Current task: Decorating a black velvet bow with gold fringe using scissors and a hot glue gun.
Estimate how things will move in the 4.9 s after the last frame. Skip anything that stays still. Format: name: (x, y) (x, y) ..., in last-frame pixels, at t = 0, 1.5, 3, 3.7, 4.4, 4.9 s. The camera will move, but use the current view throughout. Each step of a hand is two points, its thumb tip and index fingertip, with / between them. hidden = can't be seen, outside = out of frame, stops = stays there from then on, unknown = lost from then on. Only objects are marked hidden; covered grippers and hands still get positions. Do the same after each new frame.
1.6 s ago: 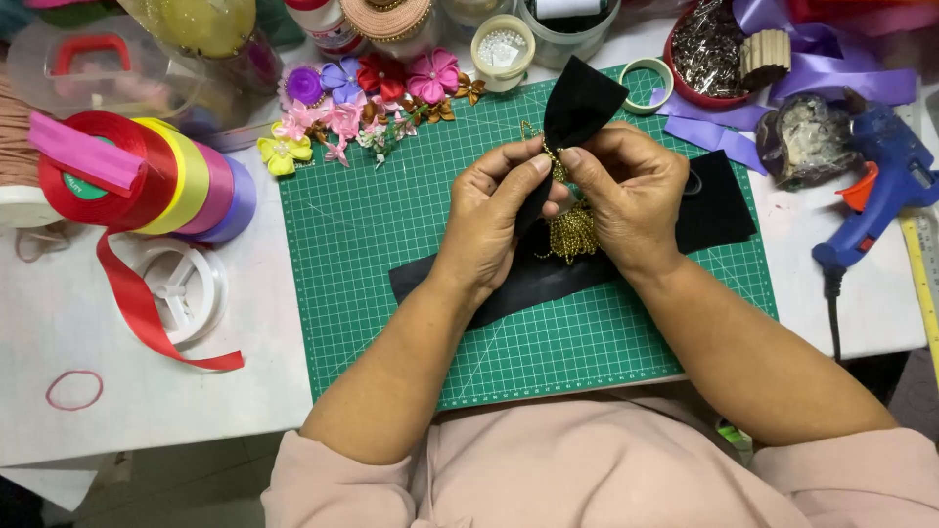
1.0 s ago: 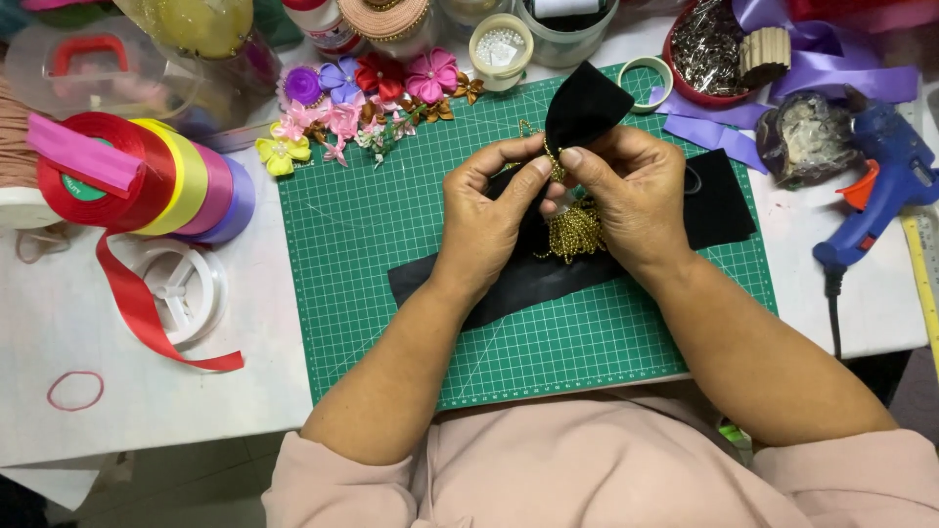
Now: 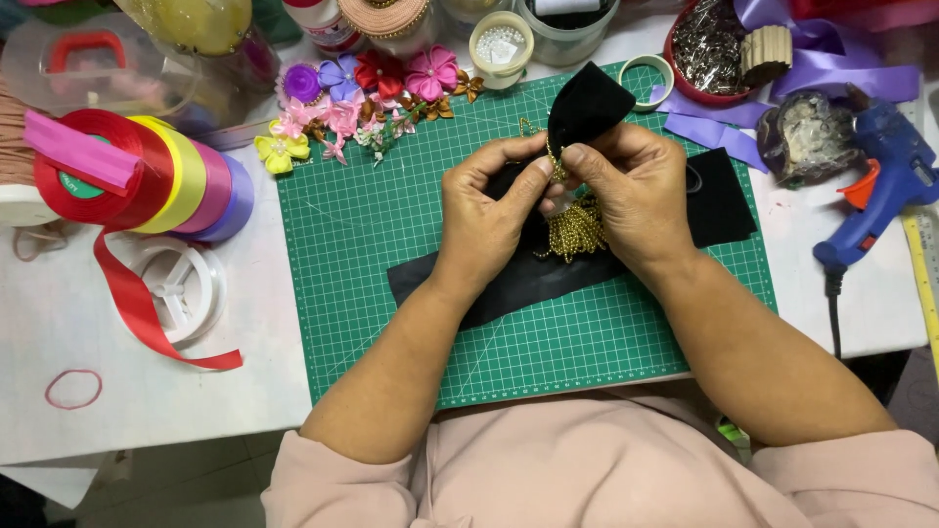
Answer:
black velvet bow: (559, 147) (553, 143) (552, 145) (553, 154) (551, 153) (539, 146)
short gold bead strand: (556, 161) (548, 154) (548, 149) (553, 158) (551, 158) (537, 149)
right hand: (557, 152)/(566, 159) (568, 139)/(562, 154) (557, 151)/(560, 147) (548, 167)/(550, 166) (559, 161)/(565, 157) (659, 116)/(661, 146)

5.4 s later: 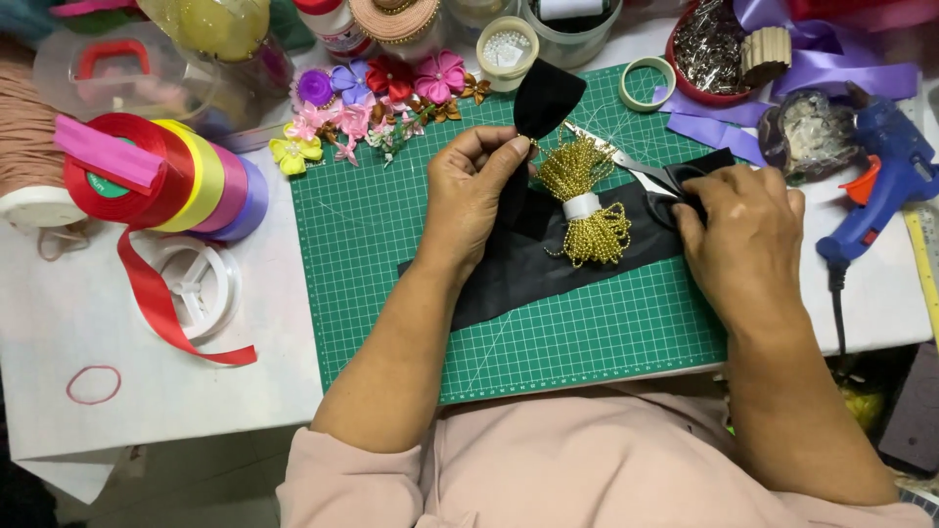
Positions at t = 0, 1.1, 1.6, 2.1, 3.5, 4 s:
black velvet bow: (533, 141) (538, 137) (538, 136) (540, 137) (556, 148) (576, 164)
black-handled scissors: (648, 176) (565, 261) (567, 257) (569, 260) (694, 199) (694, 199)
short gold bead strand: (531, 142) (538, 140) (539, 139) (541, 140) (550, 152) (577, 159)
left hand: (526, 145)/(522, 137) (531, 141)/(524, 132) (536, 141)/(526, 129) (539, 142)/(528, 129) (546, 161)/(547, 144) (542, 160)/(569, 148)
right hand: (677, 208)/(688, 184) (567, 315)/(565, 320) (566, 296)/(562, 313) (567, 297)/(568, 317) (632, 99)/(634, 25) (605, 162)/(615, 139)

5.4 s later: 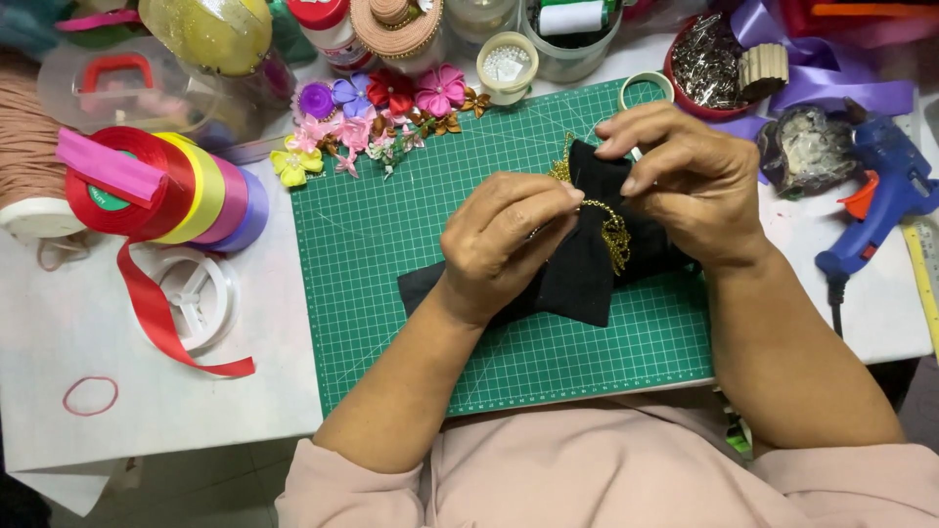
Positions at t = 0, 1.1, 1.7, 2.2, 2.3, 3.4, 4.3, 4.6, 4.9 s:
black velvet bow: (587, 227) (581, 166) (576, 168) (564, 167) (561, 168) (548, 158) (551, 159) (555, 159) (564, 165)
short gold bead strand: (599, 208) (583, 169) (579, 171) (566, 171) (565, 172) (547, 166) (545, 216) stops
left hand: (577, 205)/(575, 198) (579, 188)/(567, 161) (579, 187)/(564, 164) (564, 184)/(551, 166) (559, 183)/(549, 166) (550, 170)/(534, 162) (564, 170)/(558, 151) (561, 172)/(560, 159) (563, 172)/(568, 164)
right hand: (618, 197)/(629, 194) (579, 171)/(581, 154) (577, 173)/(582, 161) (581, 163)/(572, 161) (581, 163)/(570, 164) (575, 175)/(558, 155) (580, 171)/(560, 139) (577, 169)/(568, 148) (589, 157)/(582, 151)

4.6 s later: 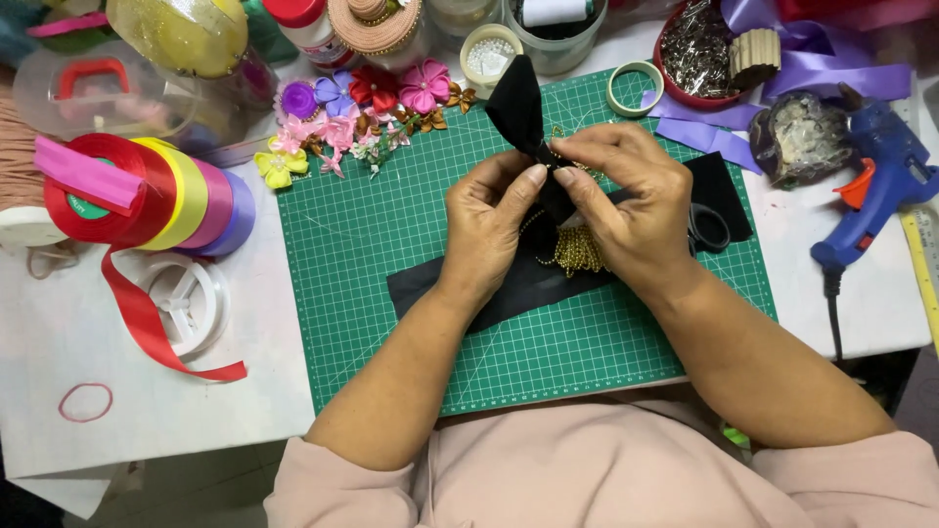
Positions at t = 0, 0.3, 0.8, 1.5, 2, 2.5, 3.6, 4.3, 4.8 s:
black velvet bow: (540, 155) (549, 161) (545, 160) (541, 161) (539, 161) (533, 158) (552, 172) stops
blue hot glue gun: (888, 173) (888, 173) (888, 173) (888, 173) (888, 173) (888, 173) (714, 262) (684, 254) (684, 255)
short gold bead strand: (531, 219) (534, 218) (531, 220) (529, 224) (521, 237) stops
left hand: (547, 168)/(546, 155) (548, 169)/(554, 159) (547, 171)/(556, 156) (546, 165)/(546, 144) (546, 172)/(540, 158) (531, 167)/(527, 165) (551, 187)/(551, 162) stops
right hand: (561, 165)/(551, 144) (574, 153)/(567, 147) (577, 151)/(570, 149) (579, 154)/(571, 149) (605, 151)/(613, 142) (888, 237)/(912, 237) (689, 294)/(693, 276) (656, 280)/(652, 284) (656, 282)/(656, 271)

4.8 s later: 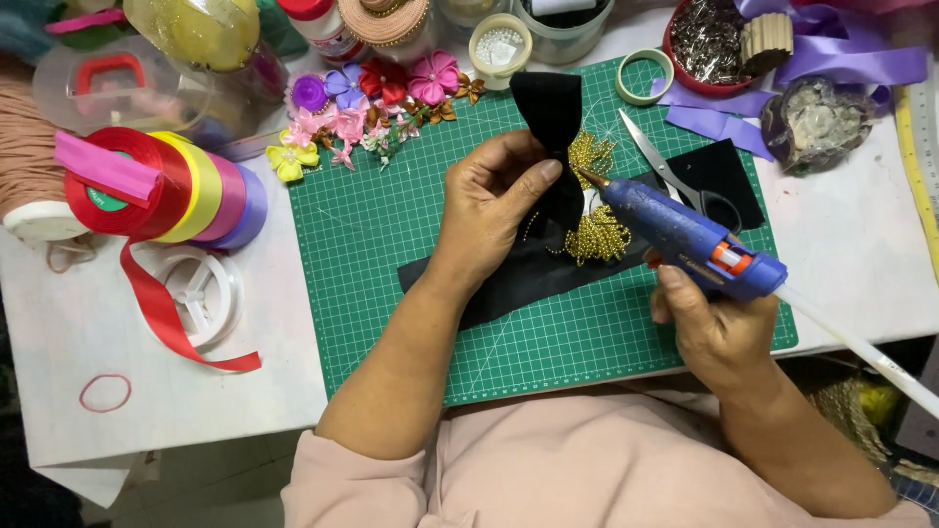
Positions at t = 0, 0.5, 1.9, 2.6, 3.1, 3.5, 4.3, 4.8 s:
right hand: (666, 268)/(666, 257) (659, 266)/(666, 249) (659, 266)/(665, 260) (660, 267)/(688, 226) (661, 267)/(684, 232) (663, 270)/(700, 221) stops

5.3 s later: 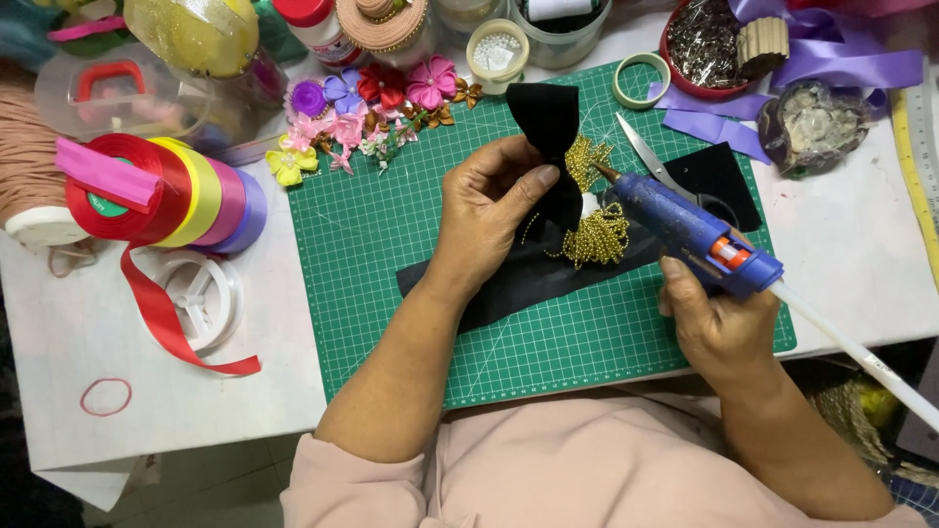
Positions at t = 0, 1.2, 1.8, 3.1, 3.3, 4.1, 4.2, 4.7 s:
black velvet bow: (553, 161) (536, 147) (545, 154) (570, 172) (572, 175) (575, 182) stops
blue hot glue gun: (698, 236) (900, 151) (885, 160) stops
short gold bead strand: (528, 227) (528, 231) (528, 229) (548, 250) stops
left hand: (553, 173)/(548, 154) (535, 160)/(533, 140) (544, 174)/(544, 155) (568, 188)/(565, 163) (572, 190)/(566, 163) (584, 197)/(568, 182) (580, 194)/(572, 173) (575, 186)/(568, 180)
right hand: (668, 262)/(691, 237) (878, 185)/(906, 162) (645, 179)/(648, 175) (598, 181)/(607, 184) (597, 183)/(605, 185) (596, 176)/(603, 183) (600, 174)/(604, 182) (596, 183)/(591, 184)

